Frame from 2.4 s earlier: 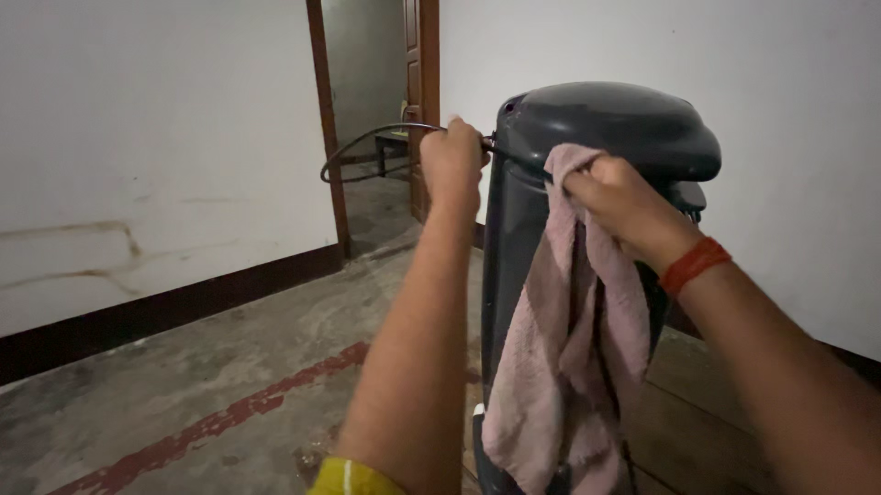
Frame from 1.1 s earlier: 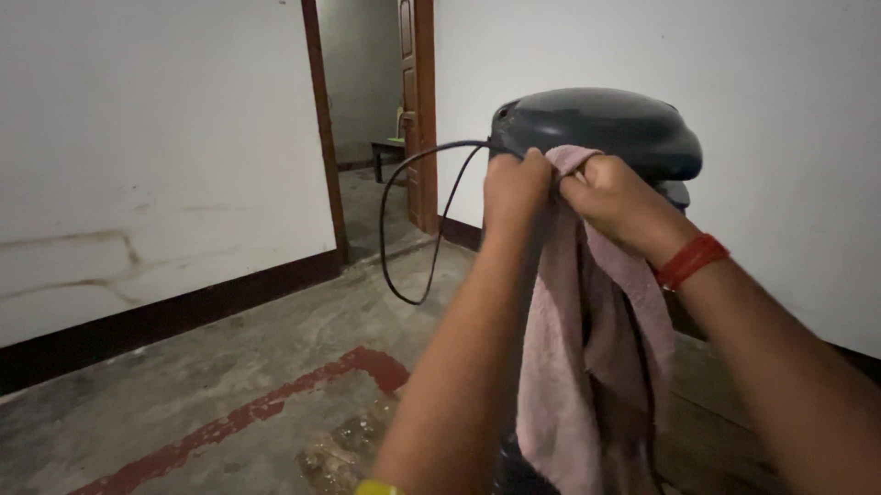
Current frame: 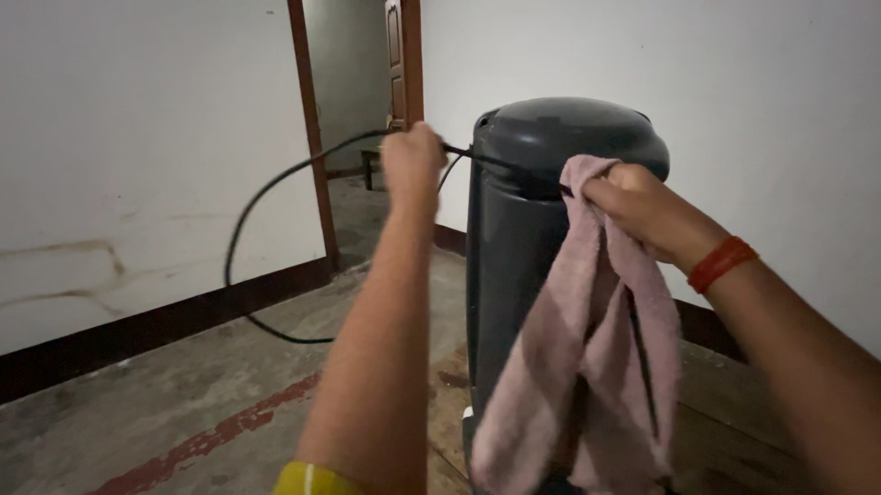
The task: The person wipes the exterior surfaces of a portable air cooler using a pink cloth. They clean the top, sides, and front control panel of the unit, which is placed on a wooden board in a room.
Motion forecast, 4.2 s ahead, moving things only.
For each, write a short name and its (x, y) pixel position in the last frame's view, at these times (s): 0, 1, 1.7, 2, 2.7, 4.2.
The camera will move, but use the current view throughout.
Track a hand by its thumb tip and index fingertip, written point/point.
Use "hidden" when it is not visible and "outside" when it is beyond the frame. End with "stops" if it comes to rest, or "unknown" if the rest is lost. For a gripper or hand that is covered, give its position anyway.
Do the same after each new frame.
pink cloth: (595, 337) (612, 316) (610, 283) (624, 309) (630, 341) (657, 318)
black power cord: (379, 133) (571, 175) (570, 148) (540, 159) (594, 180) (633, 184)
left hand: (423, 136)/(436, 149) (555, 168)/(537, 184) (576, 162)/(562, 163) (495, 173)/(492, 184) (544, 188)/(541, 181) (587, 200)/(583, 192)
right hand: (585, 184)/(580, 207) (594, 165)/(595, 186) (595, 139)/(594, 158) (631, 166)/(623, 187) (649, 177)/(631, 197) (651, 175)/(648, 192)

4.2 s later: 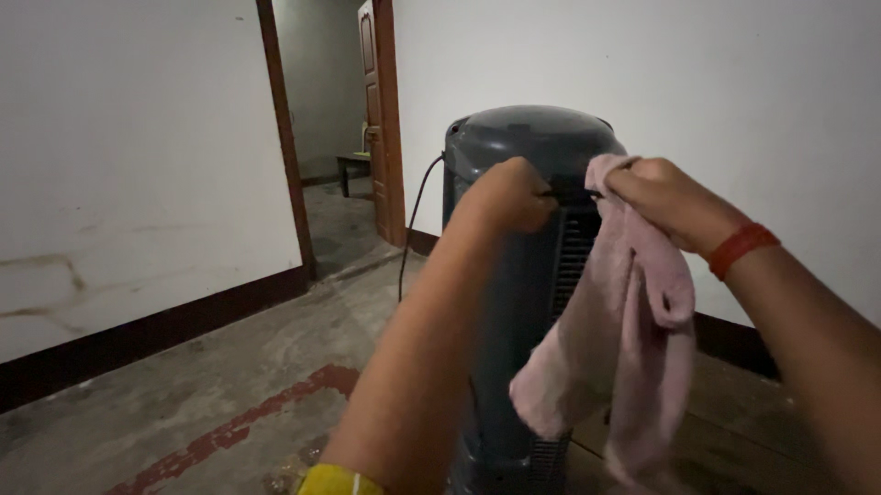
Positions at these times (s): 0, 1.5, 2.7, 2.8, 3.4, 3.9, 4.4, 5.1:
pink cloth: (619, 316) (608, 412) (645, 364) (639, 351) (653, 318) (636, 291) (641, 326) (648, 325)
dark grey portable air cooler: (530, 302) (530, 302) (530, 302) (530, 302) (530, 302) (541, 295) (554, 285) (571, 279)
black power cord: (567, 194) (560, 407) (413, 366) stops
left hand: (551, 205)/(548, 197) (545, 349)/(540, 348) (509, 280)/(491, 291) (509, 243)/(486, 247) (503, 173)/(454, 180) (487, 163)/(454, 167) (488, 176)/(458, 169) (491, 176)/(473, 163)
right hand: (608, 180)/(608, 196) (615, 284)/(604, 289) (670, 243)/(665, 243) (657, 223)/(652, 216) (657, 161)/(661, 171) (623, 144)/(621, 164) (636, 152)/(617, 163) (643, 163)/(623, 174)

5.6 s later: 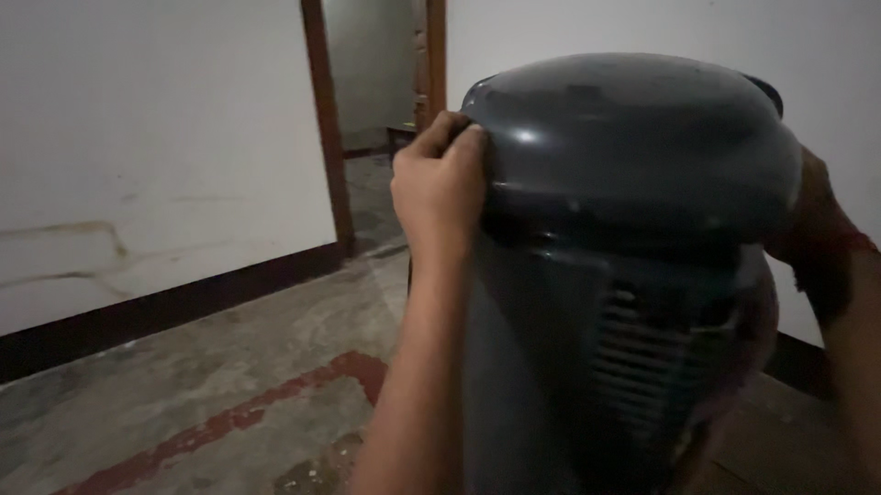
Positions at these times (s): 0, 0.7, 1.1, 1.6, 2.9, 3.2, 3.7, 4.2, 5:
pink cloth: (743, 351) (817, 335) (809, 298) (790, 363) (721, 269) (715, 275) (716, 307) (764, 320) (781, 311)
dark grey portable air cooler: (606, 309) (621, 306) (619, 315) (625, 309) (622, 297) (624, 302) (692, 327) (687, 327) (709, 320)
left hand: (470, 133)/(465, 121) (473, 121)/(474, 142) (530, 133)/(485, 125) (574, 127)/(528, 117) (712, 158)/(662, 130) (702, 154)/(652, 130) (692, 141)/(640, 113) (786, 178)/(754, 110) (815, 150)/(738, 86)
right hand: (768, 130)/(733, 151) outside/(836, 154) (863, 87)/(867, 129) (845, 158)/(833, 184) (833, 119)/(753, 143) (823, 132)/(743, 152) outside outside outside

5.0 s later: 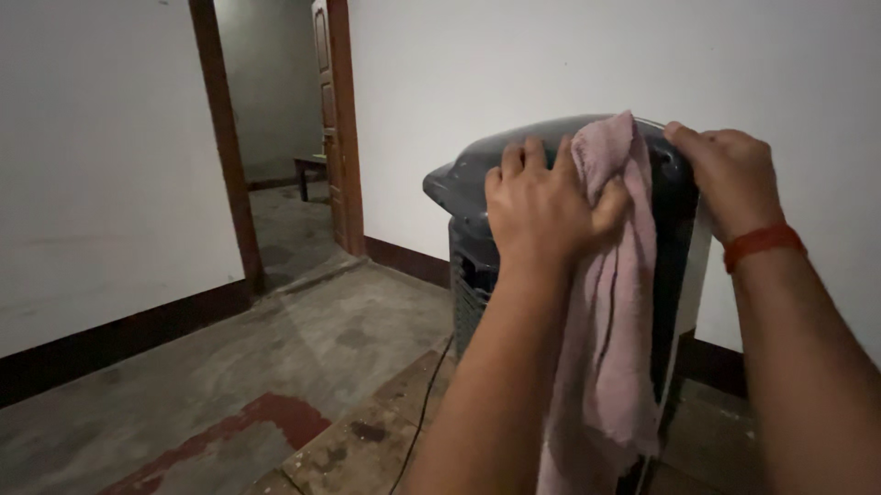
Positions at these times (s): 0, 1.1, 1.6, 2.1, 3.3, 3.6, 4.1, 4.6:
pink cloth: (608, 302) (645, 310) (621, 304) (596, 306) (609, 373) (598, 383) (603, 385) (605, 387)
left hand: (612, 182)/(562, 135) (639, 176)/(590, 144) (598, 155)/(567, 160) (604, 170)/(563, 145) (569, 273)/(533, 220) (571, 284)/(536, 220) (547, 278)/(533, 230) (555, 281)/(537, 224)
right hand: (671, 128)/(674, 159) (692, 136)/(694, 155) (691, 132)/(694, 144) (639, 146)/(639, 143) (636, 235)/(647, 217) (574, 252)/(613, 222) (624, 250)/(623, 236) (628, 261)/(635, 232)

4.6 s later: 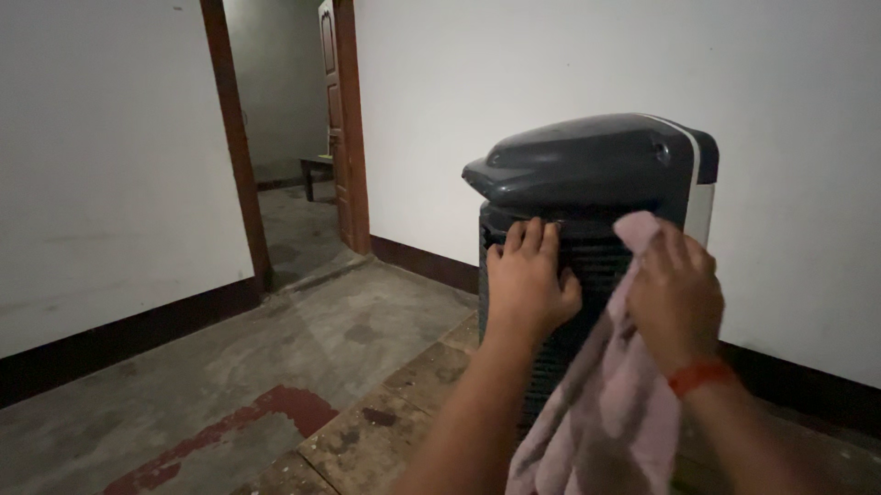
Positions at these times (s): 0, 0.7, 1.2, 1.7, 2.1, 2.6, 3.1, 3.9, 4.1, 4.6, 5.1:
pink cloth: (617, 378) (597, 406) (602, 425) (580, 442) (590, 443) (592, 435) (583, 447) (615, 417) (609, 412) (607, 429) (627, 414)
left hand: (567, 277)/(548, 223) (567, 290)/(542, 226) (565, 350)/(556, 287) (582, 318)/(570, 316) (583, 350)/(574, 342) (621, 350)/(621, 378) (592, 379)/(588, 390) (666, 420)/(633, 386) (639, 403)/(585, 359) (620, 396)/(578, 375) (615, 385)/(587, 339)
right hand: (636, 257)/(642, 230) (607, 304)/(606, 270) (621, 323)/(616, 286) (600, 338)/(588, 315) (618, 340)/(605, 354) (639, 274)/(633, 257) (603, 330)/(608, 306) (627, 331)/(637, 302) (610, 341)/(622, 308) (620, 336)/(612, 300) (643, 343)/(652, 309)

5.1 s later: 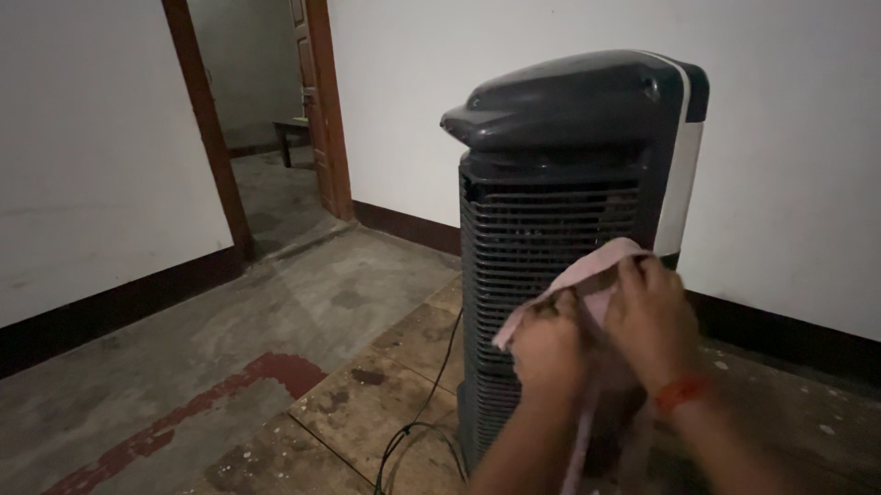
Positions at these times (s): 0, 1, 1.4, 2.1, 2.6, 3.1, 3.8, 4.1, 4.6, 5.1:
pink cloth: (599, 357) (591, 368) (515, 376) (595, 382) (534, 387) (545, 406) (583, 409) (543, 420) (521, 429) (574, 422)
left hand: (588, 331)/(562, 289) (573, 320)/(554, 285) (500, 306)/(495, 273) (587, 324)/(572, 283) (526, 319)/(513, 287) (548, 331)/(531, 288) (590, 371)/(573, 302) (531, 335)/(523, 296) (518, 333)/(503, 293) (572, 351)/(565, 306)
right hand: (616, 290)/(625, 257) (618, 300)/(618, 279) (540, 317)/(531, 289) (630, 310)/(625, 285) (571, 332)/(568, 302) (578, 334)/(567, 314) (624, 350)/(625, 322) (570, 347)/(578, 311) (547, 354)/(539, 321) (616, 359)/(612, 321)

